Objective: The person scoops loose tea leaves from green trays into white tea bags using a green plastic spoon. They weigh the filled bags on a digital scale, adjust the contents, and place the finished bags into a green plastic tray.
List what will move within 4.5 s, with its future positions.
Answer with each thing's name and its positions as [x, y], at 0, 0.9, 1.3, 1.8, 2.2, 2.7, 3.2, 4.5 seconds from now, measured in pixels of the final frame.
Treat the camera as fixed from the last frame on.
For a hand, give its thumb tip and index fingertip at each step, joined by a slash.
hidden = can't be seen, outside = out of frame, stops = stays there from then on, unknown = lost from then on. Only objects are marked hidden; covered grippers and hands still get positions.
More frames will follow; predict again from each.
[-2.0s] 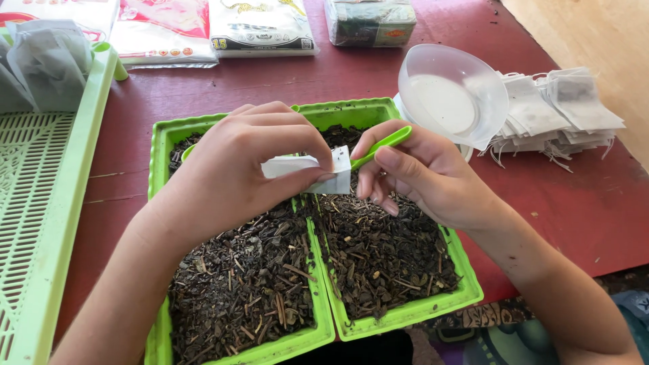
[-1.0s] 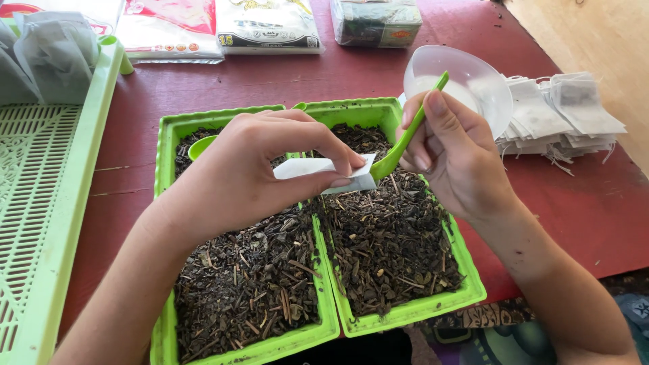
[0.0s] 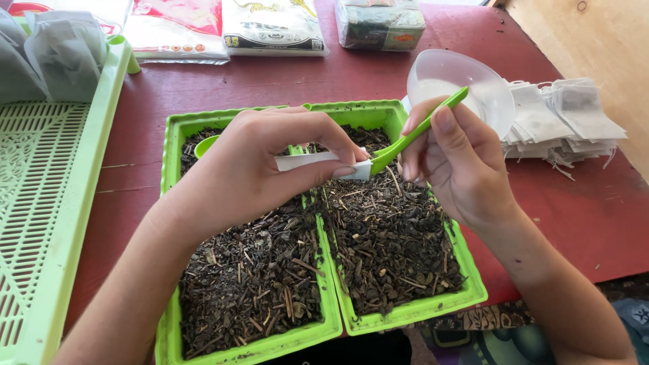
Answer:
white drawstring tea bag: [324, 163] [329, 150] [332, 159] [327, 166] [327, 168] [323, 166] [314, 154] [309, 125]
green plastic spoon: [401, 145] [399, 139] [394, 141] [392, 147] [400, 145] [409, 146] [427, 143] [402, 130]
left hand: [350, 167]/[350, 168] [344, 175]/[364, 146] [334, 183]/[365, 150] [340, 188]/[352, 168] [333, 191]/[348, 169] [326, 181]/[346, 166] [323, 152]/[336, 142] [290, 93]/[280, 88]
right hand: [444, 116]/[407, 131] [441, 127]/[406, 132] [424, 133]/[391, 136] [429, 132]/[397, 139] [441, 111]/[411, 132] [452, 95]/[428, 120] [486, 81]/[450, 113] [417, 138]/[408, 132]

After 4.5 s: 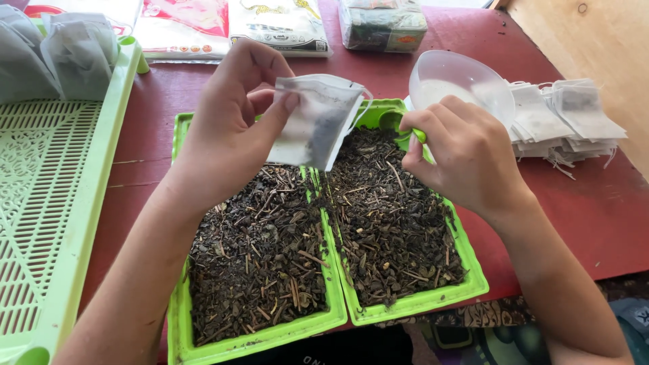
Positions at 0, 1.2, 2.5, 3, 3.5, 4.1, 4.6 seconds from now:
white drawstring tea bag: [314, 122] [317, 125] [308, 121] [281, 106] [285, 100] [289, 107] [294, 109]
green plastic spoon: [404, 128] [381, 146] [400, 131] [400, 121] [402, 133] [394, 134] [390, 137]
left hand: [296, 91]/[287, 86] [312, 109]/[293, 100] [298, 103]/[290, 101] [281, 80]/[258, 76] [287, 69]/[261, 63] [291, 82]/[268, 77] [293, 88]/[275, 82]
right hand: [419, 135]/[409, 129] [397, 132]/[377, 143] [430, 112]/[405, 122] [424, 126]/[405, 115] [421, 119]/[398, 128] [400, 116]/[391, 132] [389, 113]/[380, 137]

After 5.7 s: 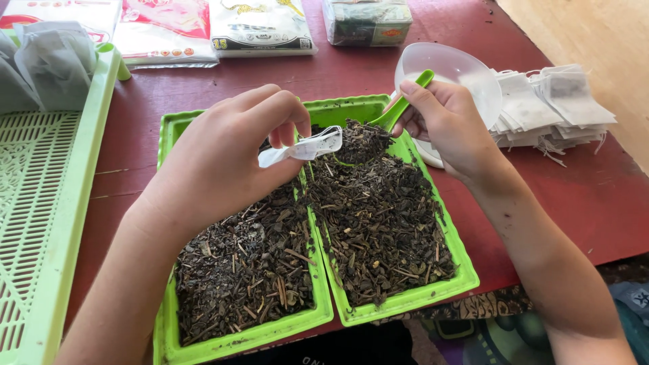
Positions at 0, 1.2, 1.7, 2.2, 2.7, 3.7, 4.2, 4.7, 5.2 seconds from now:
green plastic spoon: [388, 119] [382, 118] [375, 122] [373, 123] [382, 116] [380, 117] [366, 127] [373, 113] [371, 111]
left hand: [289, 157]/[301, 138] [315, 153]/[308, 136] [323, 148]/[306, 147] [327, 144]/[310, 141] [324, 141]/[320, 141] [324, 156]/[324, 139] [329, 152]/[332, 149] [332, 156]/[332, 133] [329, 170]/[332, 121]
right hand: [404, 84]/[389, 106] [402, 84]/[392, 111] [392, 96]/[389, 119] [397, 97]/[390, 122] [407, 87]/[391, 114] [405, 86]/[384, 112] [378, 121]/[365, 119] [385, 109]/[370, 108] [380, 107]/[368, 100]

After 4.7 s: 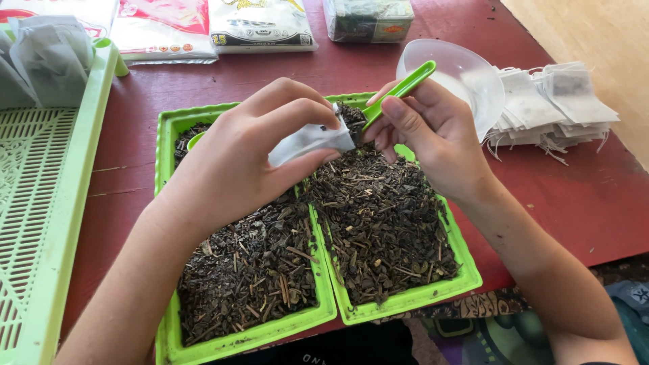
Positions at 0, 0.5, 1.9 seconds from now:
left hand: [335, 154]/[335, 131] [331, 169]/[335, 119] [332, 174]/[338, 125]
right hand: [388, 107]/[373, 105] [384, 104]/[371, 98] [364, 127]/[361, 110]

